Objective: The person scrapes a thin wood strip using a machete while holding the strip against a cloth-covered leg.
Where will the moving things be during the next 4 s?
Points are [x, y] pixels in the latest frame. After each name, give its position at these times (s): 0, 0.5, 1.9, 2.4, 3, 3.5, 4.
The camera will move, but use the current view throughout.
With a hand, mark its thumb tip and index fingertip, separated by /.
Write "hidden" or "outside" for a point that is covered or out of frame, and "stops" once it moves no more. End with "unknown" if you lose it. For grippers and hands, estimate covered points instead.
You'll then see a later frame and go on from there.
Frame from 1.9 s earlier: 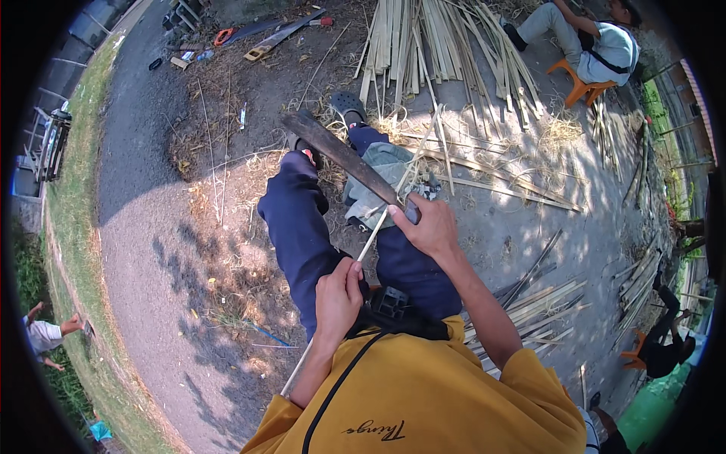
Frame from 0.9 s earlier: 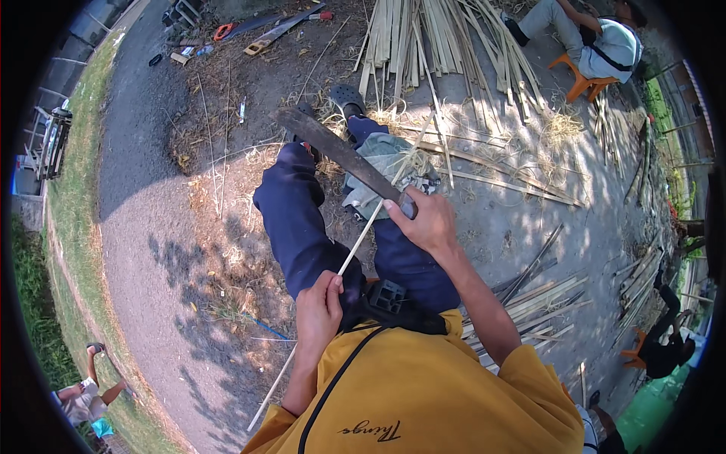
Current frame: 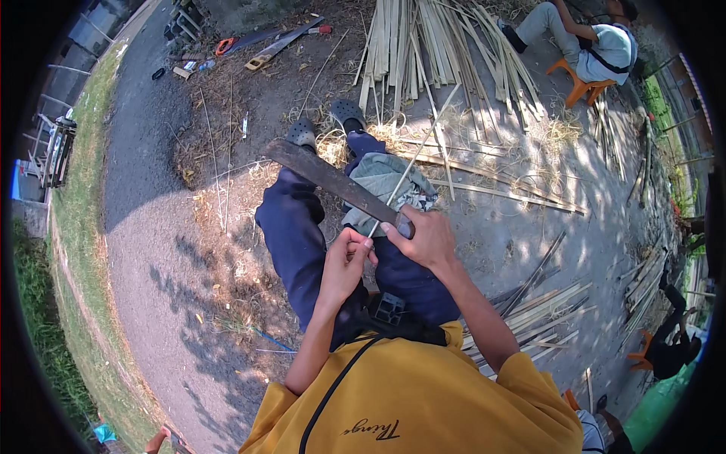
dark machete: [339, 185] [341, 186] [351, 167] [342, 180] [338, 181] [348, 168] [351, 169]
thin pale wood strip: [372, 232] [378, 225] [373, 252] [361, 264] [356, 263] [342, 290] [330, 308]
left hand: [368, 238]/[366, 243] [376, 229]/[374, 237] [369, 254]/[367, 261] [358, 270]/[353, 278] [354, 268]/[349, 277] [331, 307]/[327, 316] [314, 331]/[311, 338]

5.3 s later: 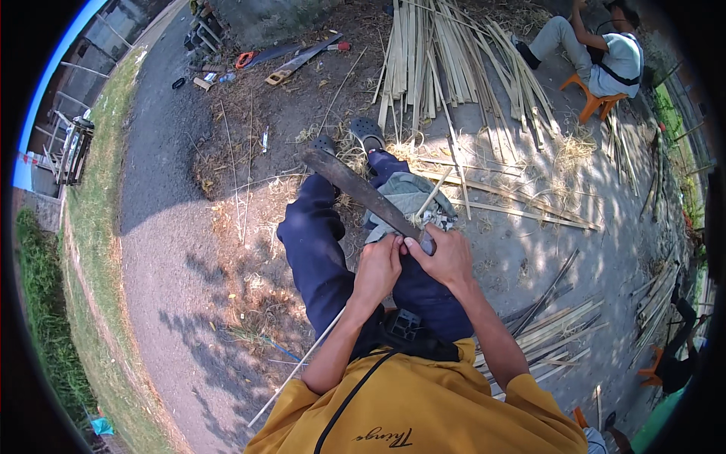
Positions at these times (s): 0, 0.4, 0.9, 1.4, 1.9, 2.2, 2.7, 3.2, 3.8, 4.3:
thin pale wood strip: [357, 293] [354, 299] [354, 295] [395, 251] [397, 249] [396, 252] [391, 253] [383, 278] stops
left hand: [398, 236]/[397, 245] [385, 257]/[384, 264] [355, 295]/[354, 293] [398, 245]/[400, 243] [402, 239]/[403, 241] [400, 244]/[400, 246] [395, 247]/[395, 249] [387, 267]/[387, 270] [384, 268]/[383, 273] [381, 274]/[381, 278]

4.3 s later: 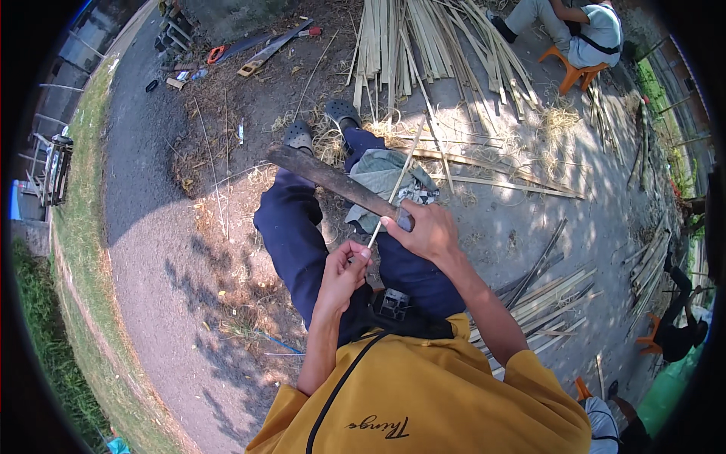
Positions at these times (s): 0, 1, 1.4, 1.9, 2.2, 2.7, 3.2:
dark machete: [340, 185] [356, 163] [356, 167] [351, 177] [340, 193] [340, 186] [351, 174]
thin pale wood strip: [365, 255] [339, 312] [334, 294] [362, 256] [372, 240] [373, 239] [359, 270]
left hand: [368, 253]/[368, 257] [339, 307]/[338, 309] [330, 301]/[329, 300] [362, 259]/[362, 259] [374, 238]/[374, 238] [374, 236]/[374, 240] [360, 269]/[360, 271]

